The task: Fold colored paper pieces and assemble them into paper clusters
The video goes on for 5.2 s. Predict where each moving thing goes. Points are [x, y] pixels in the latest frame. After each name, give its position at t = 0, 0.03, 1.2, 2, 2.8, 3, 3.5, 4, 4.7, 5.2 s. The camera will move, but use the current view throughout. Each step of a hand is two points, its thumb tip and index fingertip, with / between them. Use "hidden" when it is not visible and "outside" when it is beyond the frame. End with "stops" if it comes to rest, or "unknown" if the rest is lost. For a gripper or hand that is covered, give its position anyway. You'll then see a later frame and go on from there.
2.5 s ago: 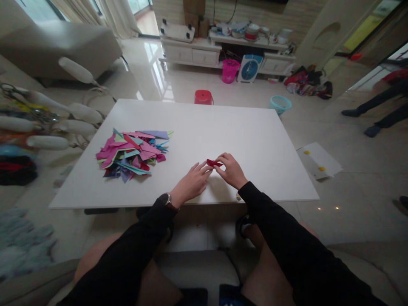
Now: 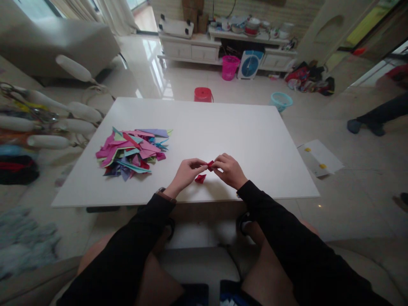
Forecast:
red origami boat: [210, 166] [210, 166] [207, 173] [209, 173] hidden hidden hidden [211, 174] [205, 170] [203, 171]
magenta origami boat: hidden hidden hidden hidden [209, 172] [209, 171] [212, 169] [231, 157] [233, 155] [222, 161]
left hand: [210, 167]/[209, 166] [210, 167]/[209, 166] [194, 181]/[196, 173] [174, 164]/[172, 162] [202, 174]/[205, 176] [202, 176]/[205, 178] [203, 173]/[209, 173] [204, 175]/[209, 175] [205, 177]/[205, 177] [203, 178]/[203, 179]
right hand: [211, 168]/[210, 170] [211, 168]/[210, 170] [210, 172]/[209, 171] [221, 170]/[221, 169] [214, 171]/[210, 166] [209, 175]/[207, 173] [214, 167]/[214, 170] [233, 154]/[233, 156] [235, 153]/[235, 155] [225, 159]/[224, 161]

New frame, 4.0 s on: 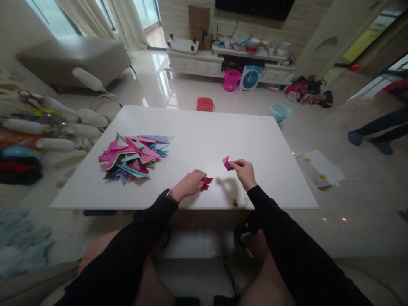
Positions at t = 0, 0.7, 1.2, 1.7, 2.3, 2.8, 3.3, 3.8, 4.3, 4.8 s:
red origami boat: [208, 180] [202, 176] [200, 178] stops
magenta origami boat: [228, 164] [229, 163] [219, 168] [213, 178] [209, 182] stops
green origami boat: hidden hidden hidden hidden hidden hidden [195, 167] [206, 179] [207, 178] [206, 170]
left hand: [201, 182]/[206, 181] [201, 183]/[202, 183] [200, 185]/[200, 185] [198, 183]/[199, 183] [169, 171]/[166, 167] [162, 171]/[160, 173] [189, 171]/[192, 171] [199, 182]/[202, 185] [201, 180]/[203, 179] [209, 179]/[205, 170]
right hand: [230, 162]/[229, 164] [232, 160]/[232, 163] [221, 166]/[221, 168] [215, 176]/[216, 179] [210, 176]/[211, 176] [218, 174]/[219, 177] [221, 172]/[221, 175] [208, 180]/[207, 178] [209, 176]/[208, 178] [210, 170]/[210, 172]

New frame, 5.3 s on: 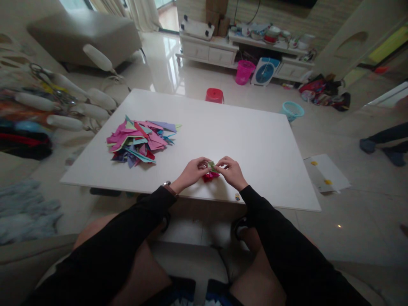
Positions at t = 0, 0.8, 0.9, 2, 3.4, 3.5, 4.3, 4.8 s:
green origami boat: [212, 167] [213, 165] [219, 159] [211, 165] stops
red origami boat: hidden hidden hidden hidden hidden hidden [162, 133] [197, 158]
left hand: [213, 169]/[212, 164] [213, 171]/[212, 163] [209, 167]/[207, 157] [200, 171]/[198, 167] unknown
right hand: [213, 166]/[216, 169] [217, 166]/[217, 169] [223, 161]/[223, 164] [214, 164]/[214, 166] [229, 166]/[228, 168] stops

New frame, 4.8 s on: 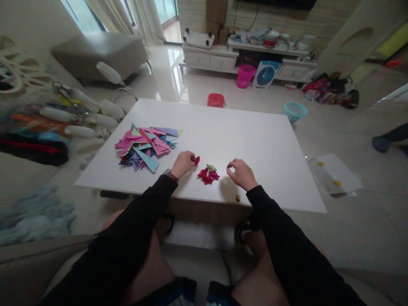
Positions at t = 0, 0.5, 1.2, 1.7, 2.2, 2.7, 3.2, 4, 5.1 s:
red origami boat: [197, 161] [203, 165] [201, 170] stops
light blue paper airplane: [148, 161] [148, 161] [148, 161] [148, 161] [150, 158] [207, 148] [219, 161] stops
left hand: [194, 162]/[195, 163] [200, 168]/[203, 169] [199, 167]/[201, 166] unknown
right hand: [228, 168]/[228, 171] [233, 169]/[232, 172] [231, 170]/[231, 173] [230, 170]/[230, 173] [225, 168]/[225, 171] [222, 157]/[219, 160] [222, 158]/[223, 161] [222, 158]/[223, 162] [219, 161]/[222, 164]

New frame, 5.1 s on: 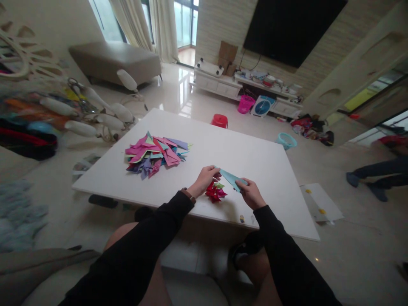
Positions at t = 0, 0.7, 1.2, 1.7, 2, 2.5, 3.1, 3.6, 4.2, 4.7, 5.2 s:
light blue paper airplane: [232, 179] [226, 149] [221, 149] stops
bright blue origami butterfly: [182, 156] [182, 156] [182, 156] [182, 156] [195, 148] [240, 176] [235, 179] [232, 180] stops
left hand: [221, 169]/[220, 173] [212, 168]/[214, 166] [206, 164]/[208, 162] [201, 161]/[203, 159] [192, 155]/[192, 152] [228, 176]/[225, 176] [237, 179]/[234, 180] [234, 180]/[233, 181] stops
right hand: [235, 181]/[235, 184] [231, 149]/[233, 149] [227, 148]/[229, 147] [187, 154]/[184, 154] [202, 153]/[201, 155] [243, 184]/[245, 186] [239, 184]/[239, 188] [235, 185]/[235, 186] [233, 186]/[233, 188] stops

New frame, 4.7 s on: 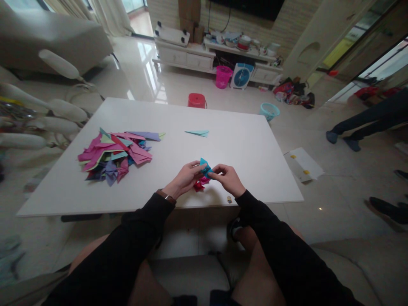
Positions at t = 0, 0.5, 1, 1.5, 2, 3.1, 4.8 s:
bright blue origami butterfly: [205, 167] [205, 168] [206, 172] [207, 174] [208, 173] [262, 178] [263, 178]
left hand: [207, 167]/[205, 166] [207, 167]/[205, 167] [208, 167]/[206, 168] [209, 168]/[206, 169] [206, 166]/[205, 167] [195, 161]/[198, 161] unknown
right hand: [207, 173]/[211, 175] [207, 174]/[211, 176] [209, 172]/[212, 168] [209, 174]/[210, 173] [211, 174]/[211, 175] [266, 179]/[266, 178] [229, 170]/[228, 167]

